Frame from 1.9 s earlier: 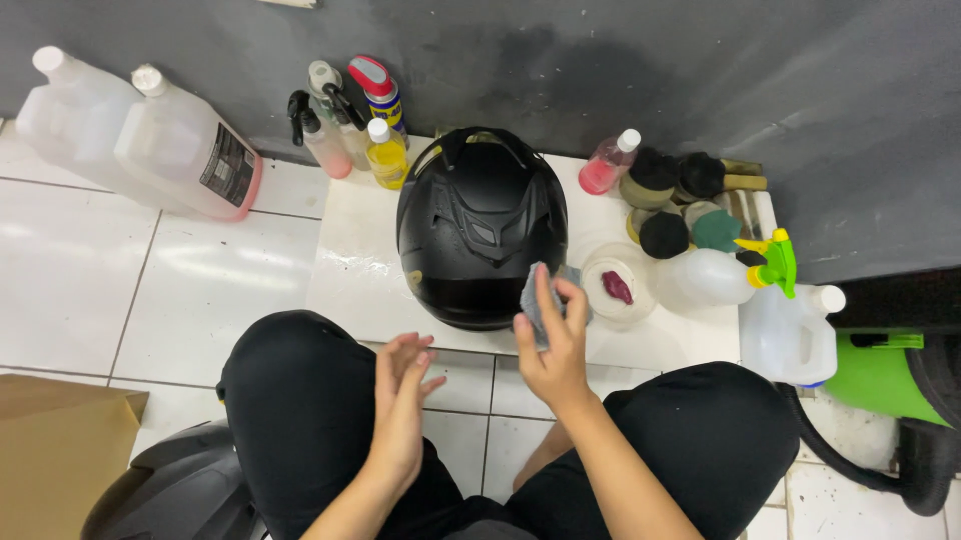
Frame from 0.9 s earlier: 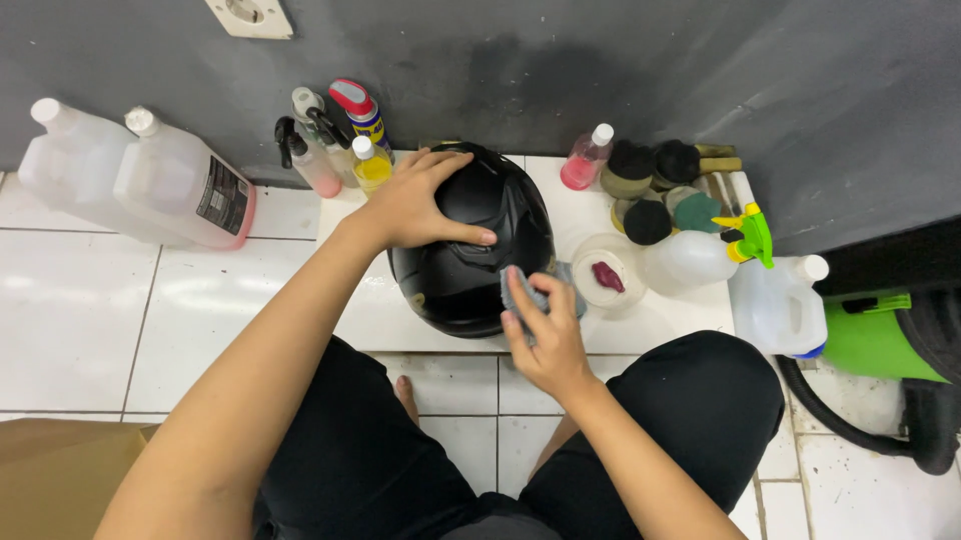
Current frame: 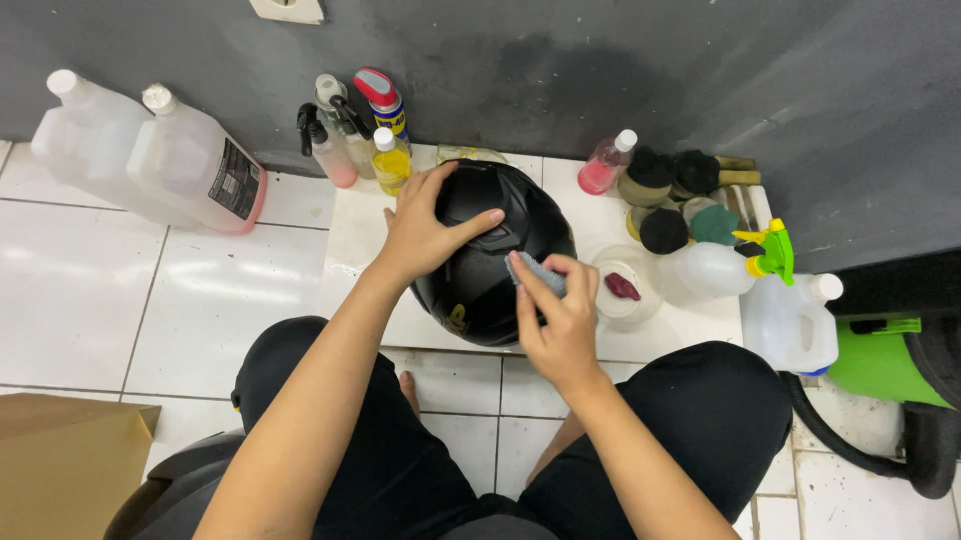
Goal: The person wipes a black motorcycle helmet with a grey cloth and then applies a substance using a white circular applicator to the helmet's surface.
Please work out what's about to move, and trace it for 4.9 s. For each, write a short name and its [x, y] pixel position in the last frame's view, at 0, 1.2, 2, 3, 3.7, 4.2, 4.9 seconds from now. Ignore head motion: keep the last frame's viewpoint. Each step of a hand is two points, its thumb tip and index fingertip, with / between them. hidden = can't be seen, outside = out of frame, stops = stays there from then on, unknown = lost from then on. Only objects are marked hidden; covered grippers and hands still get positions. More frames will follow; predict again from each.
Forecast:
grey cloth: [539, 278] [558, 328] [572, 334] [504, 295] [475, 325] [543, 387] [538, 323]
left hand: [510, 219]/[457, 162] [493, 239]/[440, 212] [528, 263]/[468, 252] [502, 249]/[472, 175] [490, 244]/[456, 177] [525, 262]/[520, 194] [500, 211]/[496, 189]
right hand: [524, 288]/[513, 255] [552, 334]/[548, 305] [590, 290]/[631, 288] [487, 308]/[508, 266] [500, 354]/[476, 306] [598, 329]/[567, 314] [532, 277]/[531, 270]

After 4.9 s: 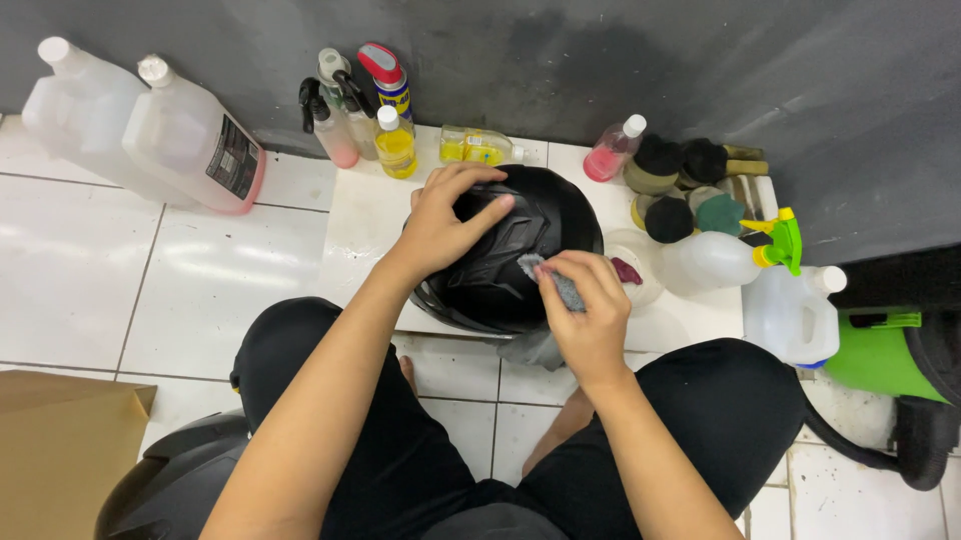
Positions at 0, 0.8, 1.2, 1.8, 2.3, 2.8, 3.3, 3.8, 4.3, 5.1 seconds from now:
grey cloth: [547, 315] [563, 313] [567, 313] [563, 317] [571, 298] [562, 305] [560, 304] [556, 315] [557, 311] [565, 308]
left hand: [510, 200]/[506, 177] [524, 228]/[505, 182] [524, 226]/[505, 180] [532, 285]/[514, 180] [532, 287]/[514, 181] [535, 293]/[516, 183] [537, 290]/[515, 182] [534, 291]/[514, 181] [535, 288]/[514, 183] [533, 296]/[502, 178]
right hand: [541, 268]/[540, 261] [576, 238]/[573, 236] [574, 252]/[572, 247] [565, 262]/[564, 260] [565, 232]/[562, 230] [556, 247]/[552, 247] [550, 242]/[551, 230] [546, 257]/[544, 241] [549, 248]/[548, 231] [567, 229]/[568, 214]

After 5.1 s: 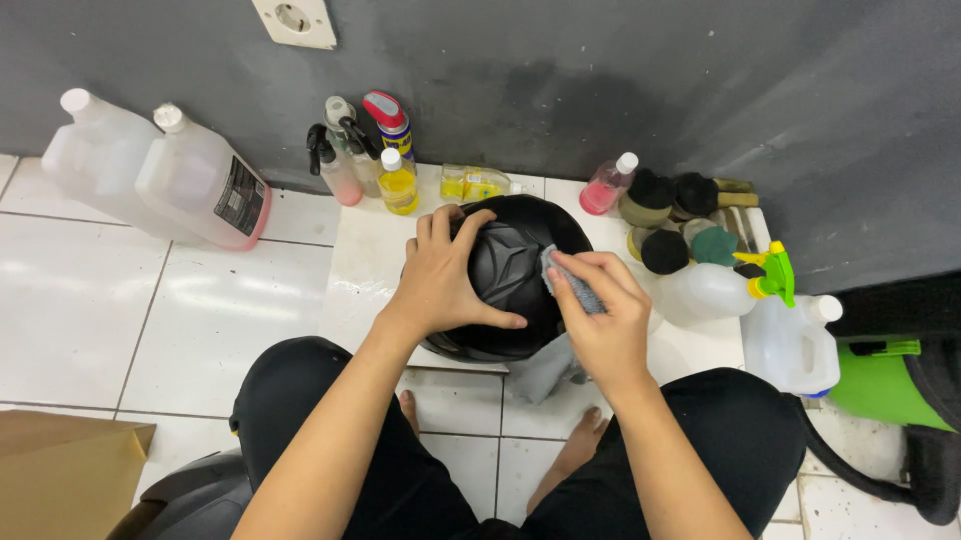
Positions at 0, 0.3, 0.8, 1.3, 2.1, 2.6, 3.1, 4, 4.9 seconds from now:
black motorcycle helmet: [499, 278] [500, 270] [504, 276] [511, 267] stops
grey cloth: [553, 342] [531, 345] [530, 355] [524, 362] [528, 355] [528, 358] [524, 362] [524, 352] [548, 354]
left hand: [523, 330]/[491, 217] [539, 310]/[481, 213] [504, 337]/[482, 219] [524, 329]/[483, 218] [498, 277]/[482, 219] stops
right hand: [552, 267]/[552, 253] [521, 252]/[519, 240] [527, 277]/[523, 264] [528, 296]/[526, 285] [531, 288]/[530, 284] [540, 299]/[539, 298] [527, 322]/[529, 325] [510, 329]/[510, 330] [578, 274]/[577, 275]

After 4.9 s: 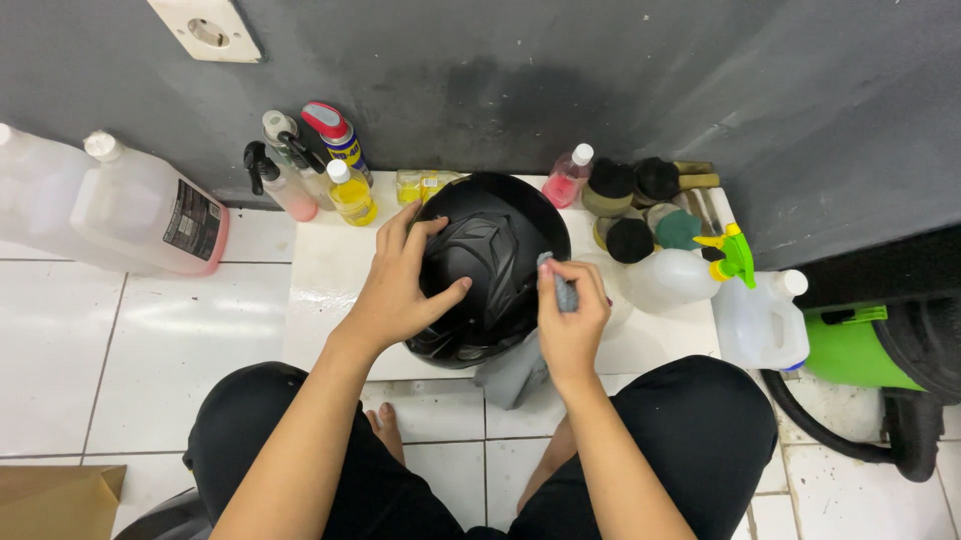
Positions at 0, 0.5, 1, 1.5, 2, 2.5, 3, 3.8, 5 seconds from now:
black motorcycle helmet: [483, 268] [485, 269] [484, 271] [487, 270] [485, 271] [484, 270] [456, 273] [436, 261] [441, 249]
grey cloth: [524, 351] [518, 357] [522, 355] [520, 357] [524, 357] [514, 361] [517, 355] [484, 353] [493, 357]
left hand: [472, 283]/[446, 223] [471, 285]/[446, 225] [469, 286]/[442, 227] [470, 285]/[443, 226] [470, 286]/[443, 226] [487, 282]/[445, 225] [447, 265]/[399, 241] [430, 244]/[378, 230] [427, 223]/[388, 224]
right hand: [547, 267]/[547, 268] [525, 289]/[524, 285] [550, 290]/[544, 272] [541, 296]/[538, 272] [555, 285]/[550, 260] [530, 306]/[524, 280] [540, 282]/[542, 258] [487, 303]/[482, 276] [501, 285]/[503, 259]

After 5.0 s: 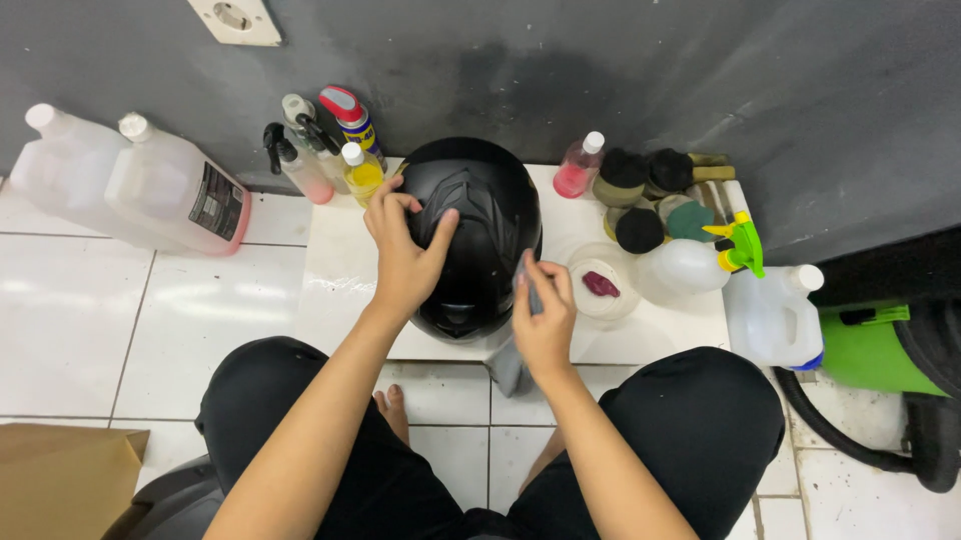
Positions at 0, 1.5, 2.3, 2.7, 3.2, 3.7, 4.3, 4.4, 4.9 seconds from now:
grey cloth: [514, 348] [501, 347] [494, 342] [505, 346] [498, 348] [514, 345] stops
left hand: [454, 212]/[416, 213] [443, 227]/[437, 218] stops
right hand: [524, 277]/[528, 252] [490, 250]/[479, 239] [466, 291]/[450, 282] [505, 264]/[492, 253] [484, 286]/[468, 278] [518, 270]/[507, 254] [523, 265]/[515, 255] [506, 284]/[497, 274] [522, 270]/[515, 248]

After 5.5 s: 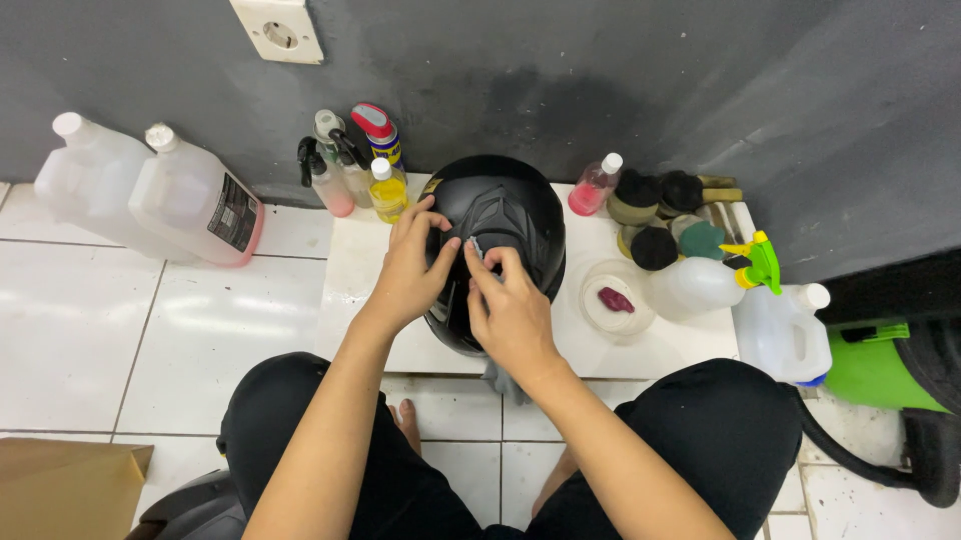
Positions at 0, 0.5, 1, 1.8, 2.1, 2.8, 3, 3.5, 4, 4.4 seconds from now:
black motorcycle helmet: [491, 255] [482, 270] [483, 280] [483, 289] [487, 294] [467, 285] [471, 290] stops
grey cloth: [505, 357] [544, 381] [557, 287] [559, 319] [565, 322] [561, 328] [565, 323] [564, 335] [567, 327] [566, 327]
left hand: [456, 239]/[449, 231] [390, 254]/[372, 257] [406, 259]/[398, 269] [410, 264]/[400, 271] [441, 266]/[424, 246] [501, 267]/[455, 214] [521, 279]/[453, 219] [520, 298]/[456, 223] [514, 330]/[477, 234] [529, 314]/[470, 227]
right hand: [477, 284]/[464, 247] [548, 329]/[537, 304] [586, 173]/[615, 111] [557, 222]/[540, 197] [545, 236]/[538, 208] [521, 244]/[524, 243] [537, 216]/[535, 205] [509, 246]/[499, 232] [530, 228]/[515, 217] [531, 226]/[514, 211]

